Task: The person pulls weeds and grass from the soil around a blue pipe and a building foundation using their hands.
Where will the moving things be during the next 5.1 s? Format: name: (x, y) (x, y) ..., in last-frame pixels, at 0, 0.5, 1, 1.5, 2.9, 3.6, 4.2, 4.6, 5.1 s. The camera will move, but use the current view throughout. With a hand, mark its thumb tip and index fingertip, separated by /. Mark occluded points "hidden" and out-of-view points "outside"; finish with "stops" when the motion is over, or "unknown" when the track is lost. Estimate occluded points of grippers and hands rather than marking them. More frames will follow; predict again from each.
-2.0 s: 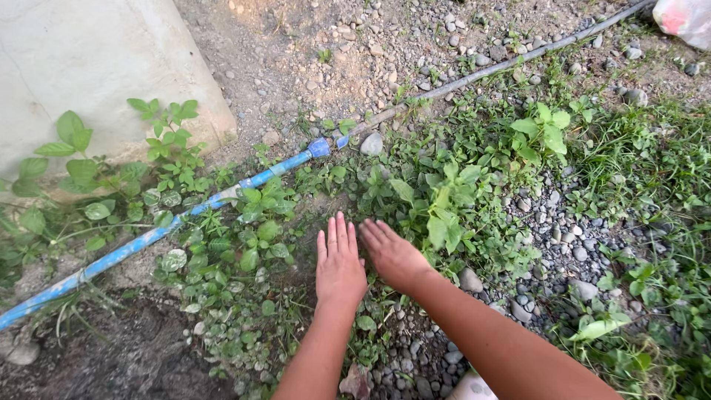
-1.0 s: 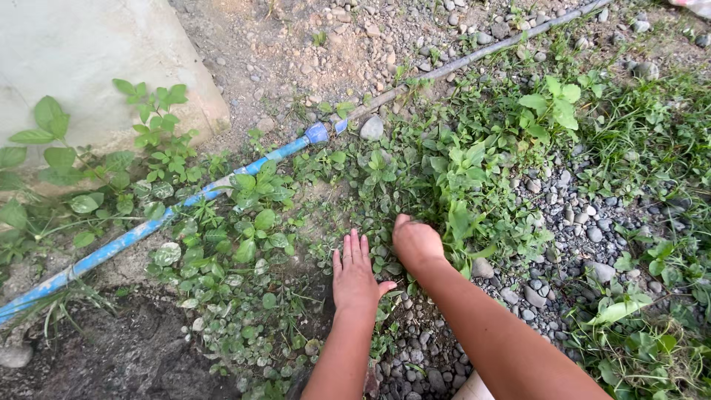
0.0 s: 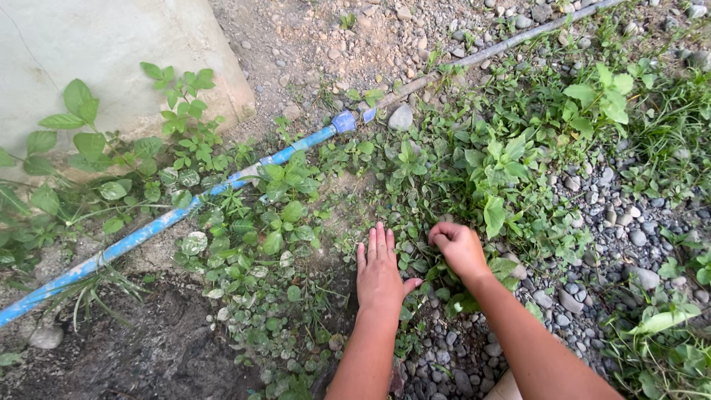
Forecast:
bunch of leafy green weeds: (495, 180) (495, 180) (503, 174) (507, 204) (490, 243) (444, 246) (453, 217) (447, 242) (452, 264)
left hand: (420, 284)/(385, 228) (406, 288)/(382, 231) (418, 286)/(383, 229) (416, 286)/(384, 229) (406, 289)/(383, 233) (378, 282)/(355, 235) (373, 273)/(355, 235) (367, 280)/(352, 234) (362, 269)/(352, 231)
right hand: (436, 237)/(431, 241) (425, 286)/(428, 281) (472, 215)/(468, 180) (469, 209)/(470, 208) (457, 253)/(458, 249) (425, 274)/(411, 261) (423, 223)/(426, 216) (419, 253)/(418, 250) (420, 299)/(418, 282)

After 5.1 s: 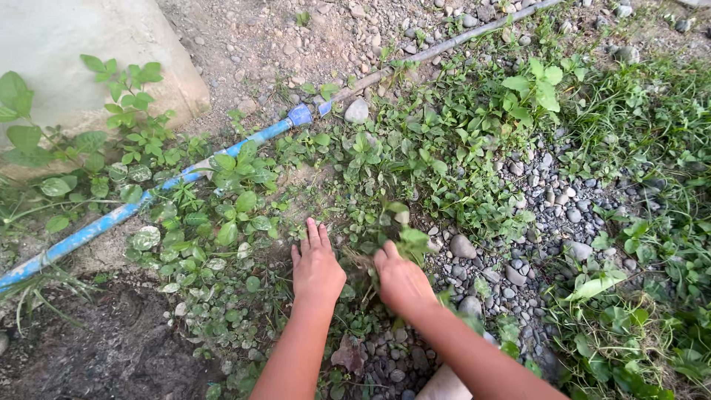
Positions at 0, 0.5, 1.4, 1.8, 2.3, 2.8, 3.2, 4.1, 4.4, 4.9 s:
bunch of leafy green weeds: (407, 242) (410, 213) (408, 211) (383, 204) (395, 249) (399, 187) (405, 183) (393, 211) (395, 230) (397, 219)
left hand: (327, 257)/(317, 221) (327, 257)/(319, 222) (327, 262)/(319, 223) (325, 262)/(318, 222) (326, 259)/(322, 232) (343, 258)/(328, 210) (341, 255)/(330, 208) (320, 237)/(321, 207) stops
right hand: (383, 282)/(381, 267) (381, 227)/(373, 190) (370, 214)/(372, 210) (373, 214)/(380, 211) (387, 286)/(373, 274) (371, 197)/(356, 169) (367, 189)/(368, 175) (369, 223)/(365, 216) (376, 254)/(376, 250) (377, 237)/(367, 225)

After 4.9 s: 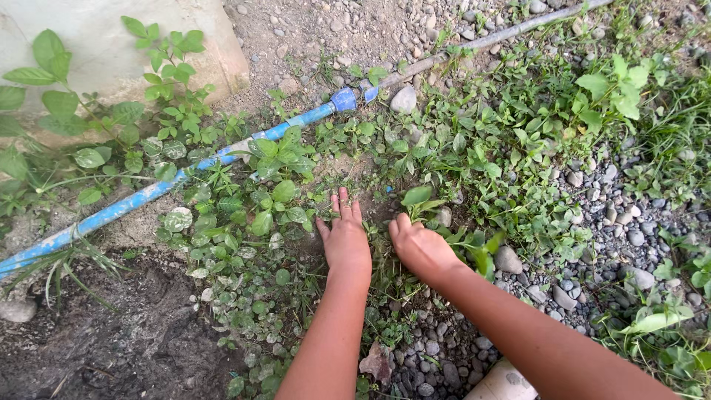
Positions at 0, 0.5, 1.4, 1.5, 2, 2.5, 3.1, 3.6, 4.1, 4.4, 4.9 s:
bunch of leafy green weeds: (435, 220) (438, 215) (408, 279) (406, 278) (406, 317) (412, 324) (409, 363) (459, 301) (416, 296) (395, 332) (378, 326)
left hand: (347, 229)/(352, 199) (351, 258)/(348, 207) (334, 263)/(341, 216) (332, 266)/(339, 217) (315, 274)/(321, 221) (319, 278)/(323, 230) (309, 285)/(314, 231) (310, 285)/(319, 236) (300, 280)/(306, 232) (306, 270)/(297, 232) (309, 303)/(314, 258)
right hand: (411, 238)/(401, 224) (400, 221)/(401, 218) (392, 310)/(373, 286) (385, 307)/(377, 294) (412, 359)/(406, 352) (393, 348)/(377, 311) outside/(392, 386) (471, 327)/(460, 308) (410, 318)/(418, 313) (413, 358)/(385, 326) (347, 360)/(342, 343)

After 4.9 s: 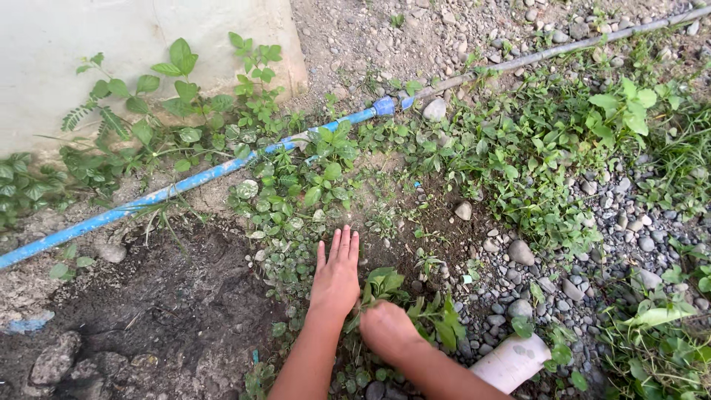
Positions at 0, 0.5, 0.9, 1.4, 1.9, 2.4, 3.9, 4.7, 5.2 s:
bunch of leafy green weeds: (402, 300) (477, 269) (448, 248) (427, 252) (401, 221) (388, 206) (356, 163) (336, 187) (333, 174)
left hand: (345, 269)/(352, 231) (375, 263)/(363, 227) (374, 266)/(363, 226) (364, 272)/(335, 225) (349, 244)/(317, 204) (350, 257)/(301, 210) (339, 254)/(299, 205) (346, 250)/(302, 215) (351, 253)/(308, 217)
right hand: (373, 326)/(369, 312) (484, 282)/(471, 270) (436, 267)/(430, 258) (422, 271)/(412, 258) (385, 226)/(382, 210) (372, 232)/(364, 226) (339, 179)/(336, 165) (336, 193)/(345, 194) (316, 202)/(297, 184)

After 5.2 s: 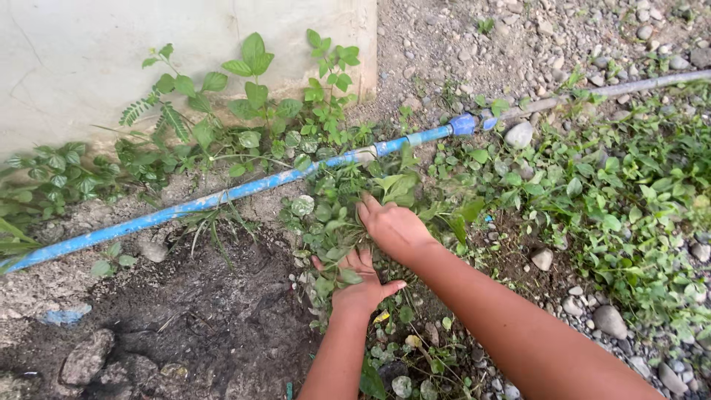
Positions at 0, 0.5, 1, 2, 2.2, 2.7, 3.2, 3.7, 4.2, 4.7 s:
bunch of leafy green weeds: (402, 200) (401, 209) (427, 191) (396, 227) (364, 200) (381, 196) (382, 264) (371, 226) (378, 250) (345, 225)
left hand: (405, 285)/(363, 237) (405, 288)/(367, 246) (411, 288)/(361, 234) (390, 258)/(367, 216) (330, 239)/(305, 207) (311, 236)/(305, 199) (287, 229)/(290, 193) (291, 215)/(289, 188) (279, 232)/(285, 189) (290, 210)/(280, 166)
right hand: (378, 228)/(361, 205) (376, 230)/(375, 203) (391, 202)/(397, 188) (393, 258)/(383, 238) (352, 228)/(338, 215) (350, 210)/(357, 198) (374, 287)/(375, 277) (328, 235)/(322, 199) (350, 273)/(351, 267) (303, 249)/(306, 242)

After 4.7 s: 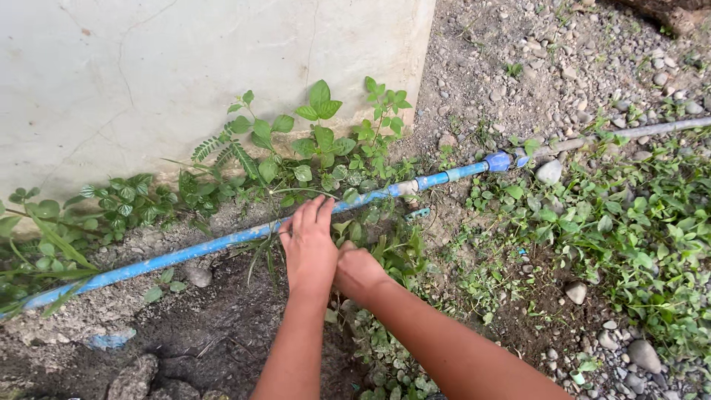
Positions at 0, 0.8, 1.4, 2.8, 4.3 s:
bunch of leafy green weeds: (380, 256) (410, 281) (397, 223) (401, 288) (419, 293)
left hand: (335, 242)/(328, 201) (300, 243)/(288, 229) (324, 237)/(325, 218) (323, 257)/(337, 246) (323, 264)/(338, 223)
right hand: (340, 277)/(342, 271) (402, 307)/(393, 298) (373, 233)/(368, 224) (379, 308)/(382, 302) (423, 294)/(402, 280)

